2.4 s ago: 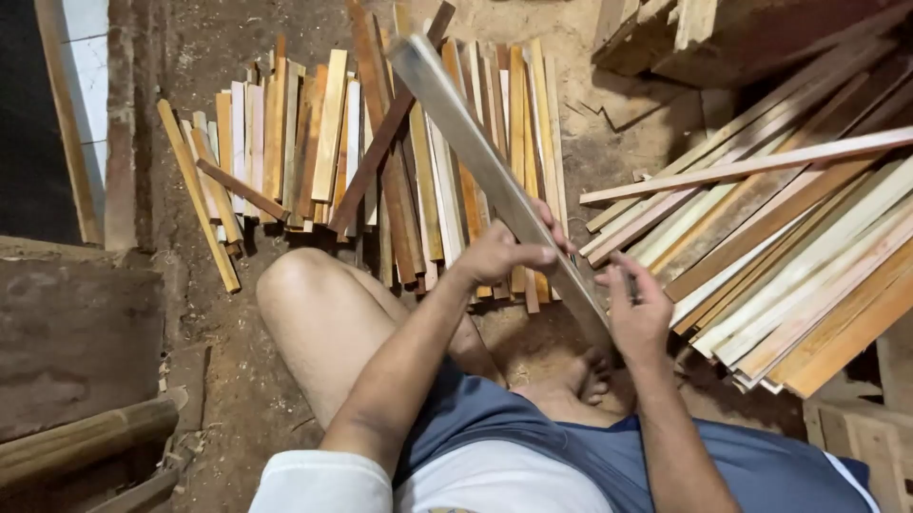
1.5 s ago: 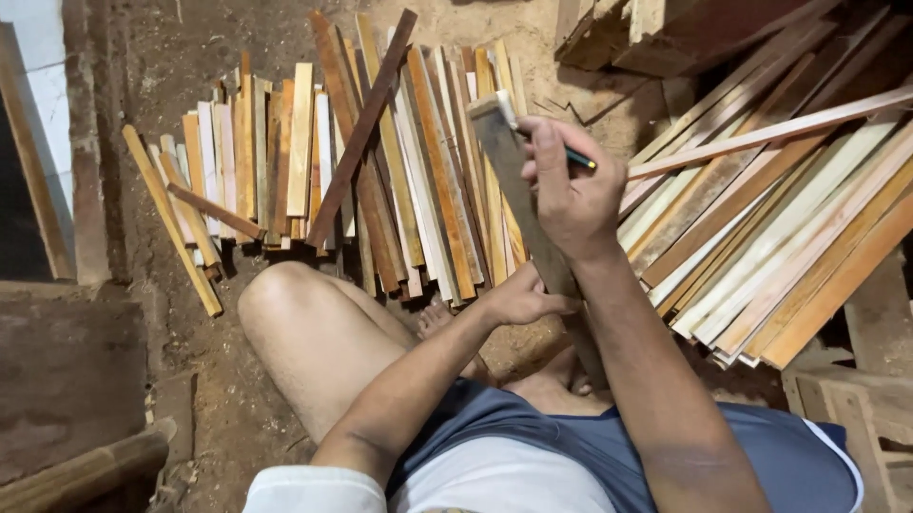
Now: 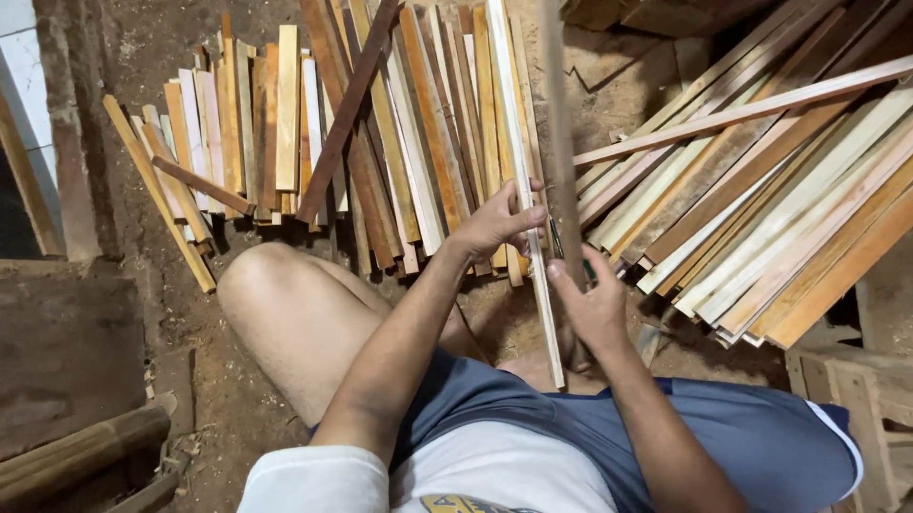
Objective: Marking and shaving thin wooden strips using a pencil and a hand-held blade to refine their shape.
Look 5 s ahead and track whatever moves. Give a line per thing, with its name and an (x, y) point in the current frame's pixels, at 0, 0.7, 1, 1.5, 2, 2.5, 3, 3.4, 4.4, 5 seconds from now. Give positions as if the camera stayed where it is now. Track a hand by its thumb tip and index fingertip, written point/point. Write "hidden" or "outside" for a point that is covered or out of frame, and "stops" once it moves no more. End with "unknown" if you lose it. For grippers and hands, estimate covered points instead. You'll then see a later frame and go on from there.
grey-brown wooden template strip: (561, 135) (551, 183) (579, 215) (548, 194) (524, 143) (530, 139) (486, 129) (410, 124) (431, 127) (449, 114)
dark green pencil: (588, 268) (652, 236) (681, 222) (729, 198) (668, 224) (613, 248) (563, 270) (542, 268) (558, 266) (571, 267)
pale mottled wooden strip: (524, 185) (696, 178) (694, 208) (680, 190) (680, 190) (680, 190) hidden hidden hidden hidden
light tan wooden strip: hidden hidden hidden hidden (493, 144) (499, 146) (434, 136) (417, 119) (439, 122) (458, 109)
left hand: (548, 213)/(541, 188) (564, 231)/(574, 206) (575, 239)/(576, 242) (550, 214)/(553, 219) (513, 210)/(489, 211) (530, 232)/(520, 230) (485, 196)/(485, 166) (516, 237)/(503, 195) (526, 233)/(514, 188) (539, 222)/(531, 180)
right hand: (552, 272)/(571, 248) (627, 257)/(620, 260) (634, 250)/(651, 251) (710, 185)/(750, 164) (527, 262)/(550, 249) (536, 257)/(556, 241) (531, 271)/(549, 240) (519, 276)/(532, 250) (527, 268)/(544, 242) (546, 266)/(561, 245)

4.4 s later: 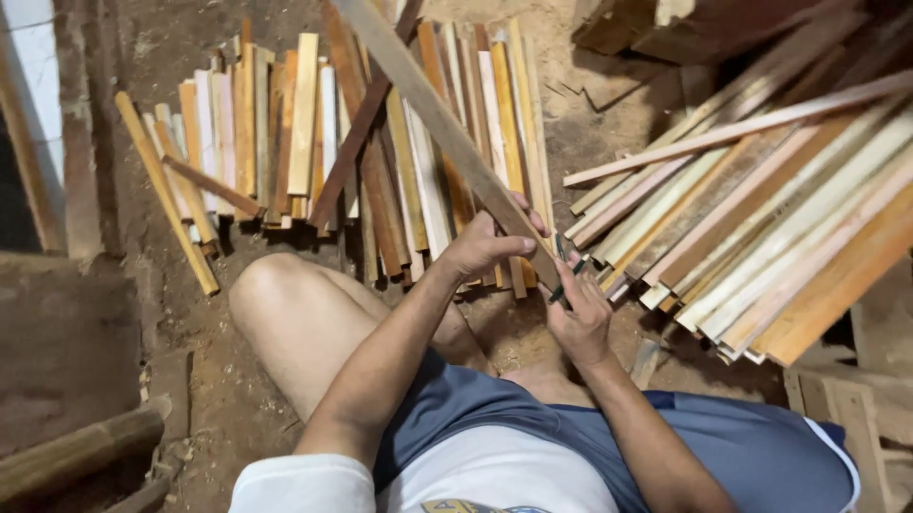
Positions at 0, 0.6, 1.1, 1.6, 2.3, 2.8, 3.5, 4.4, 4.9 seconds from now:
grey-brown wooden template strip: (448, 138) (466, 127) (477, 134) (483, 131) (444, 112) (523, 140) (536, 150) (479, 130) (534, 224)
dark green pencil: (568, 281) (580, 282) (577, 285) (583, 234) (634, 285) (591, 177) (617, 173) (591, 280) (615, 223)
light tan wooden strip: (456, 134) (475, 122) (487, 130) (496, 125) (454, 99) (538, 128) (560, 139) (491, 123) (550, 218)
left hand: (538, 247)/(528, 202) (552, 236)/(545, 195) (553, 236)/(547, 196) (553, 252)/(558, 217) (524, 201)/(514, 154) (572, 297)/(586, 261) (582, 303)/(599, 268) (562, 247)/(564, 206) (569, 278)/(574, 239)
right hand: (536, 281)/(555, 257) (555, 281)/(571, 260) (554, 284)/(571, 266) (570, 217)/(557, 210) (620, 277)/(616, 271) (585, 157)/(564, 153) (610, 149)/(586, 143) (555, 281)/(574, 255) (607, 209)/(596, 195)

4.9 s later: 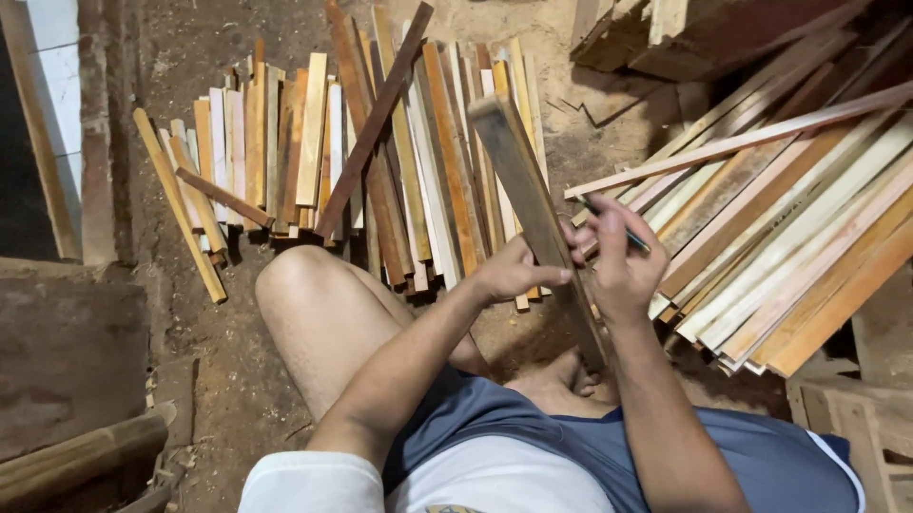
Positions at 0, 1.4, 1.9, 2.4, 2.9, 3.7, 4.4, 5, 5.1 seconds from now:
grey-brown wooden template strip: (538, 228) (535, 203) (471, 160) (533, 172) (605, 250) (591, 199) (525, 162) (523, 156) (518, 144)
dark green pencil: (616, 225) (604, 221) (624, 275) (580, 318) (613, 294) (667, 253) (614, 271) (574, 284) (572, 280)
light tan wooden strip: (553, 222) (549, 194) (480, 148) (571, 146) (709, 216) (755, 186) (722, 166) stops
orange wooden strip: (451, 161) (451, 161) (451, 161) (451, 161) (451, 161) (451, 161) (448, 143) (458, 147) (456, 142)
left hand: (573, 281)/(577, 243) (575, 271)/(580, 245) (529, 214)/(522, 174) (545, 198)/(551, 165) (593, 279)/(602, 274) (584, 230)/(594, 232) (478, 238)/(459, 231) (519, 212)/(516, 197) (528, 228)/(523, 210)
right hand: (608, 212)/(597, 199) (589, 206)/(576, 200) (614, 267)/(604, 263) (571, 299)/(562, 306) (650, 276)/(665, 277) (655, 235)/(669, 233) (522, 287)/(546, 268) (547, 278)/(564, 250) (544, 277)/(563, 246)

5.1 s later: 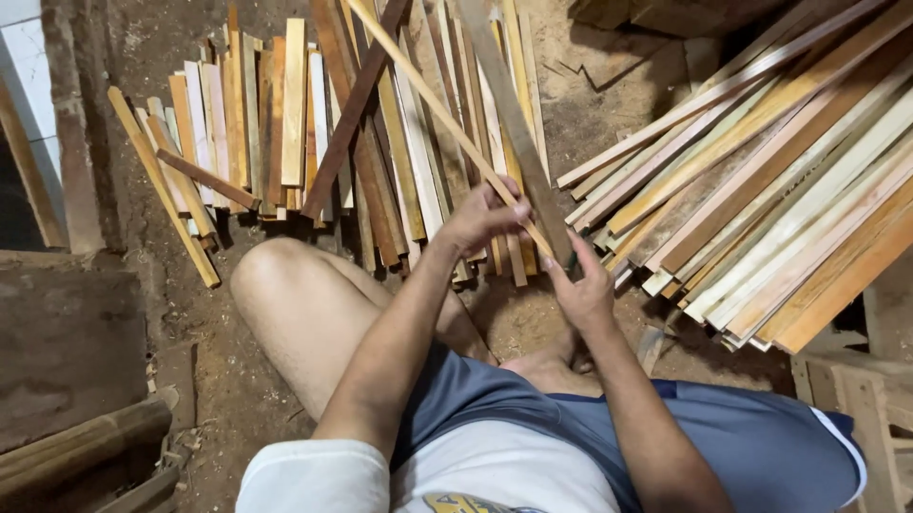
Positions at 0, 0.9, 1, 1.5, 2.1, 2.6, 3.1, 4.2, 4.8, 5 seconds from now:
grey-brown wooden template strip: (514, 121) (450, 125) (449, 124) (455, 128) (467, 132) (429, 116) (489, 136) (491, 180) (526, 195) (529, 191)
dark green pencil: (572, 264) (563, 265) (563, 264) (562, 266) (583, 232) (610, 263) (571, 184) (631, 245) (571, 182) (600, 198)
orange wooden strip: (448, 121) (456, 120) (456, 120) (462, 123) (483, 123) (448, 105) (511, 126) (501, 172) (539, 176) (545, 179)
left hand: (526, 211)/(521, 192) (555, 252)/(547, 217) (555, 251)/(546, 216) (545, 244)/(541, 209) (551, 247)/(554, 206) (525, 208)/(516, 170) (560, 276)/(568, 246) (547, 245)/(546, 205) (568, 274)/(584, 249) (575, 268)/(590, 244)
right hand: (543, 261)/(562, 228) (542, 270)/(554, 247) (543, 271)/(554, 250) (533, 265)/(549, 240) (570, 216)/(558, 215) (600, 252)/(593, 247) (565, 168)/(547, 163) (616, 226)/(608, 218) (561, 163)/(543, 167) (591, 170)/(569, 175)

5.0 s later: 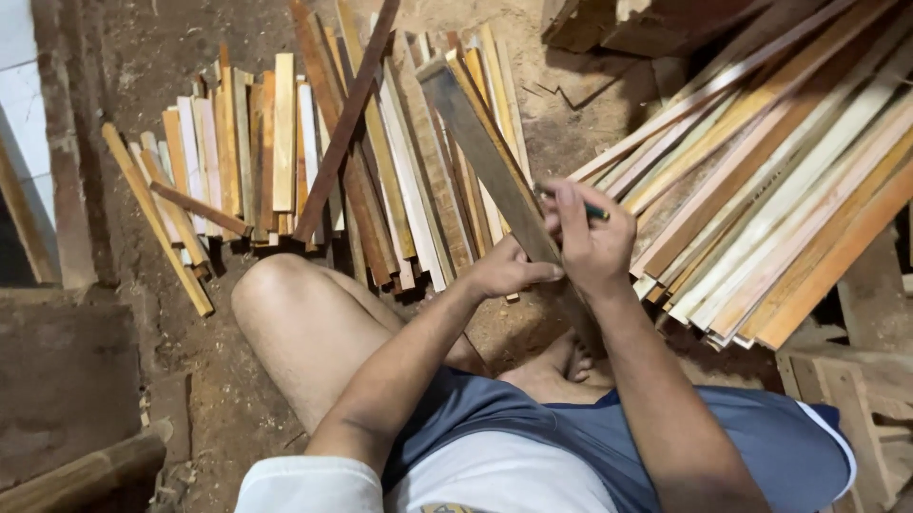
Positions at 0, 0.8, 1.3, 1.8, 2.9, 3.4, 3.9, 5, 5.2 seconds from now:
grey-brown wooden template strip: (511, 202) (461, 160) (578, 175) (581, 227) (499, 157) (507, 171) (495, 156) (427, 149) (426, 157)
dark green pencil: (576, 204) (612, 255) hidden hidden hidden hidden hidden (545, 283) (546, 285)
orange wooden strip: (524, 190) (474, 149) (618, 152) (769, 144) (711, 151) stops
dark reddish-brown wooden strip: (347, 117) (347, 117) (347, 117) (347, 117) (347, 117) (347, 117) (358, 144) (354, 151) (354, 151)
left hand: (560, 274)/(572, 249) (534, 221)/(526, 186) (580, 236)/(582, 226) (579, 255)/(587, 256) (486, 229)/(455, 229) (418, 211)/(398, 205) (459, 222)/(441, 206) (517, 249)/(505, 213) (509, 241)/(497, 208)
right hand: (566, 179)/(546, 185) (605, 238)/(587, 239) (576, 284)/(566, 280) (681, 199)/(736, 189) (514, 291)/(539, 273) (517, 294)/(539, 275) (509, 280)/(525, 262) (523, 294)/(534, 267) (523, 295)/(535, 268)

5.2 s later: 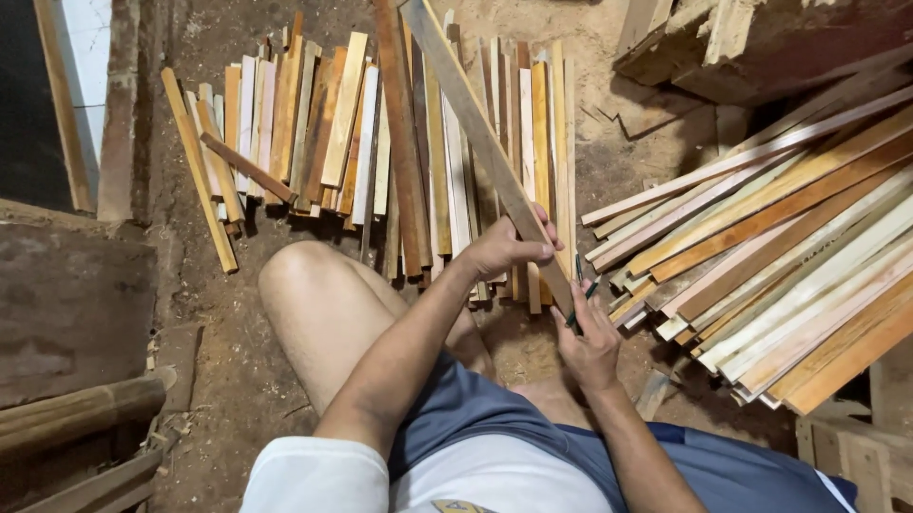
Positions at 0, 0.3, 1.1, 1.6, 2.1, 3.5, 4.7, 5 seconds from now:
grey-brown wooden template strip: (488, 154) (489, 151) (505, 156) (492, 148) (564, 201) (521, 148) (571, 226) (571, 225)
dark green pencil: (582, 304) (596, 307) (601, 270) (651, 285) (631, 107) (612, 302) (657, 181) (645, 187)
yellow-orange wooden strip: (496, 148) (499, 148) (520, 148) (504, 141) (580, 181) (531, 142) (589, 211) (589, 210)
left hand: (555, 253)/(548, 217) (550, 252)/(547, 215) (569, 257)/(568, 216) (558, 241)/(552, 195) (587, 318)/(599, 299) (596, 282)/(594, 239) (589, 327)/(603, 307) (593, 328)/(603, 313)
right hand: (556, 309)/(574, 285) (578, 288)/(598, 268) (591, 255)/(578, 252) (646, 264)/(627, 261) (630, 103)/(611, 75) (585, 295)/(605, 276) (662, 157)/(636, 142) (635, 160)/(612, 157)

